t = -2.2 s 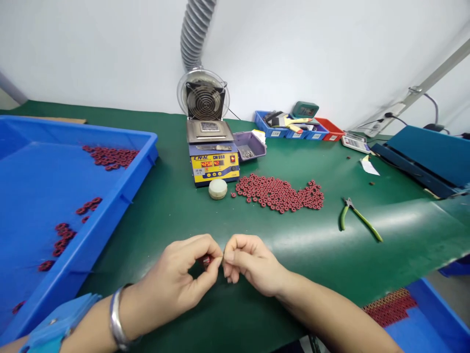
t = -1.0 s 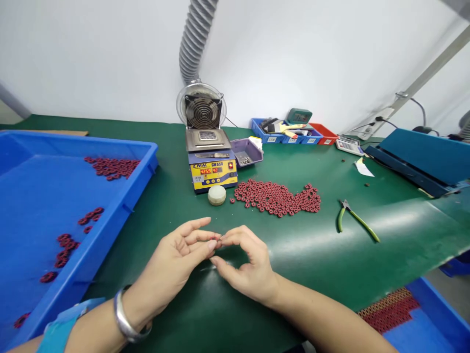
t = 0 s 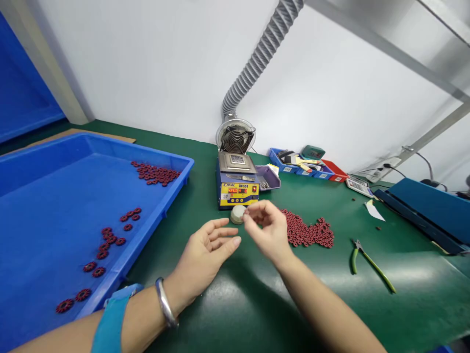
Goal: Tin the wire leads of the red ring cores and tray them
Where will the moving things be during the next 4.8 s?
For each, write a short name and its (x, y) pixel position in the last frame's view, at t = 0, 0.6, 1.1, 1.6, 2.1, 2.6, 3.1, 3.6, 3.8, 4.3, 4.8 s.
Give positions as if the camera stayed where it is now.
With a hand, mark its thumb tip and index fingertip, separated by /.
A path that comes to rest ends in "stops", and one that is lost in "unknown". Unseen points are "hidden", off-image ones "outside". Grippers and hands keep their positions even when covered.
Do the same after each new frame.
green-handled cutting pliers: (365, 260) (365, 260) (365, 260) (365, 260) (365, 260) (365, 260) (365, 260) (363, 255) (363, 254) (376, 286) (278, 318)
red ring core with wire leads: (246, 213) (242, 147) (237, 151) (236, 153) (240, 145) (258, 242) (255, 275) (249, 272) (247, 275) (249, 280) (251, 285)
left hand: (242, 237)/(231, 222) (238, 279)/(242, 245) (240, 291)/(246, 255) (238, 294)/(245, 256) (237, 290)/(244, 256) (250, 267)/(247, 252) (266, 277)/(254, 277) (260, 276)/(248, 273) (259, 274)/(247, 273) (260, 282)/(254, 282) (258, 291)/(257, 291)
right hand: (242, 217)/(247, 213) (244, 147)/(241, 148) (238, 151)/(238, 148) (237, 153)/(236, 149) (240, 142)/(240, 147) (262, 251)/(261, 246) (256, 285)/(253, 280) (347, 252)/(384, 256) (351, 257)/(378, 258) (376, 296)/(376, 293) (294, 337)/(268, 318)

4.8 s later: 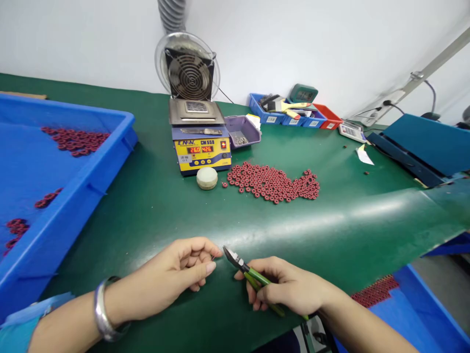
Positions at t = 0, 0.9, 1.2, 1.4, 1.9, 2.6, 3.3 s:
green-handled cutting pliers: (253, 276) (250, 278) (252, 270) (279, 249) (289, 249) stops
red ring core with wire leads: (213, 258) (215, 260) (214, 258) (215, 249) (213, 257) (206, 154) (207, 98)
left hand: (220, 264)/(223, 261) (221, 265)/(224, 263) (221, 260)/(222, 256) (220, 253)/(220, 247) (221, 247)/(213, 220) (197, 235)/(189, 207) (204, 251)/(205, 201)
right hand: (263, 299)/(236, 285) (256, 299)/(238, 292) (256, 286)/(252, 297) (281, 255)/(277, 239) (210, 279)/(215, 268) (202, 156)/(208, 154) (201, 95)/(205, 102)

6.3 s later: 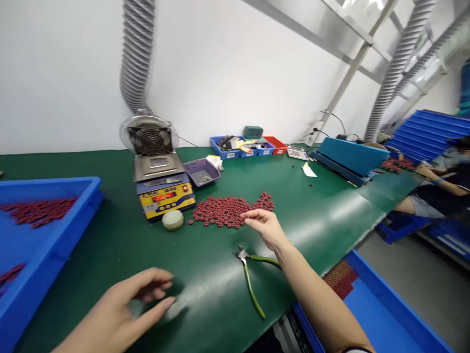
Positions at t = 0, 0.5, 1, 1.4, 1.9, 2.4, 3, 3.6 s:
red ring core with wire leads: (244, 218) (147, 277) (161, 183) (148, 150) (147, 157) (140, 147) (146, 153) (150, 156)
left hand: (176, 294)/(173, 282) (143, 269)/(126, 301) (127, 253)/(123, 278) (155, 265)/(149, 279) (160, 269)/(153, 278) (158, 269)/(152, 277) (161, 272)/(156, 278) (163, 272)/(158, 277)
right hand: (243, 222)/(243, 219) (141, 293)/(145, 279) (158, 187)/(160, 183) (149, 152)/(149, 152) (148, 157)/(146, 154) (140, 150)/(140, 149) (146, 157)/(144, 156) (151, 158)/(147, 157)

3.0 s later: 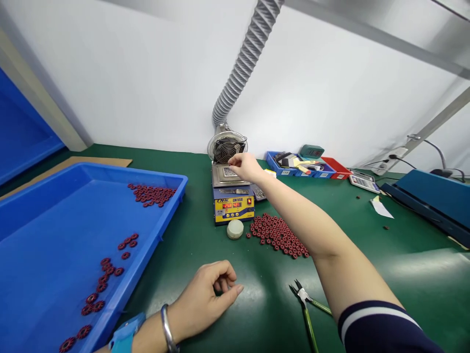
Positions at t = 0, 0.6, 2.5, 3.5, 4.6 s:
red ring core with wire leads: hidden hidden (279, 267) (221, 224) (228, 166)
left hand: (241, 286)/(235, 290) (241, 287)/(235, 289) (254, 302)/(249, 283) (223, 230)/(221, 236) (233, 244)/(229, 247)
right hand: (230, 167)/(227, 166) (230, 168)/(226, 166) (280, 273)/(277, 265) (222, 228)/(223, 222) (231, 167)/(228, 167)

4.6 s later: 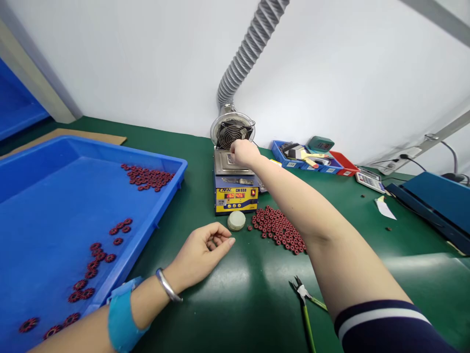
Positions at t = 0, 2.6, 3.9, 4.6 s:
red ring core with wire leads: hidden (287, 289) (261, 281) (237, 149)
left hand: (236, 239)/(231, 241) (262, 330)/(261, 271) (247, 275)/(241, 284) (239, 282)/(236, 271)
right hand: (235, 154)/(232, 154) (288, 294)/(284, 286) (263, 288)/(260, 280) (238, 148)/(241, 144)

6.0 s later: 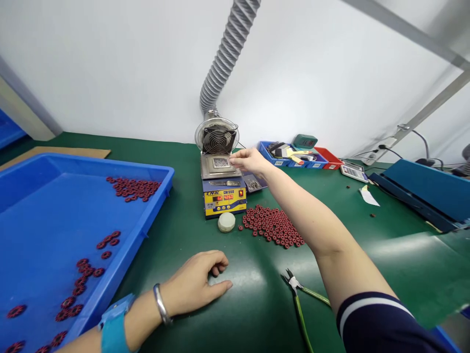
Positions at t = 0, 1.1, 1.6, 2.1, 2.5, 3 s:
red ring core with wire leads: (231, 159) (234, 160) (230, 161) (217, 231) (217, 249) (240, 181)
left hand: (230, 283)/(229, 272) (224, 245)/(221, 244) (223, 245)/(220, 242) (213, 237)/(215, 241) (213, 259)/(204, 268) (214, 263)/(210, 265)
right hand: (230, 161)/(229, 161) (231, 158)/(234, 163) (228, 161)/(230, 165) (219, 233)/(218, 226) (218, 252)/(218, 247) (238, 182)/(238, 181)

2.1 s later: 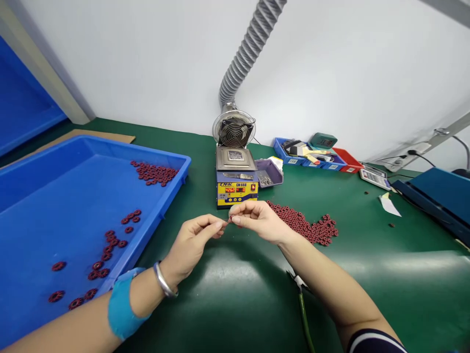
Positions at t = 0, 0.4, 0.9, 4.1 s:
red ring core with wire leads: (230, 219) (229, 235) (255, 173) hidden
left hand: (226, 223)/(227, 228) (224, 244)/(216, 251) (225, 249)/(221, 250) unknown
right hand: (232, 221)/(231, 214) (231, 238)/(230, 233) (253, 175)/(252, 174) (389, 242)/(393, 243)

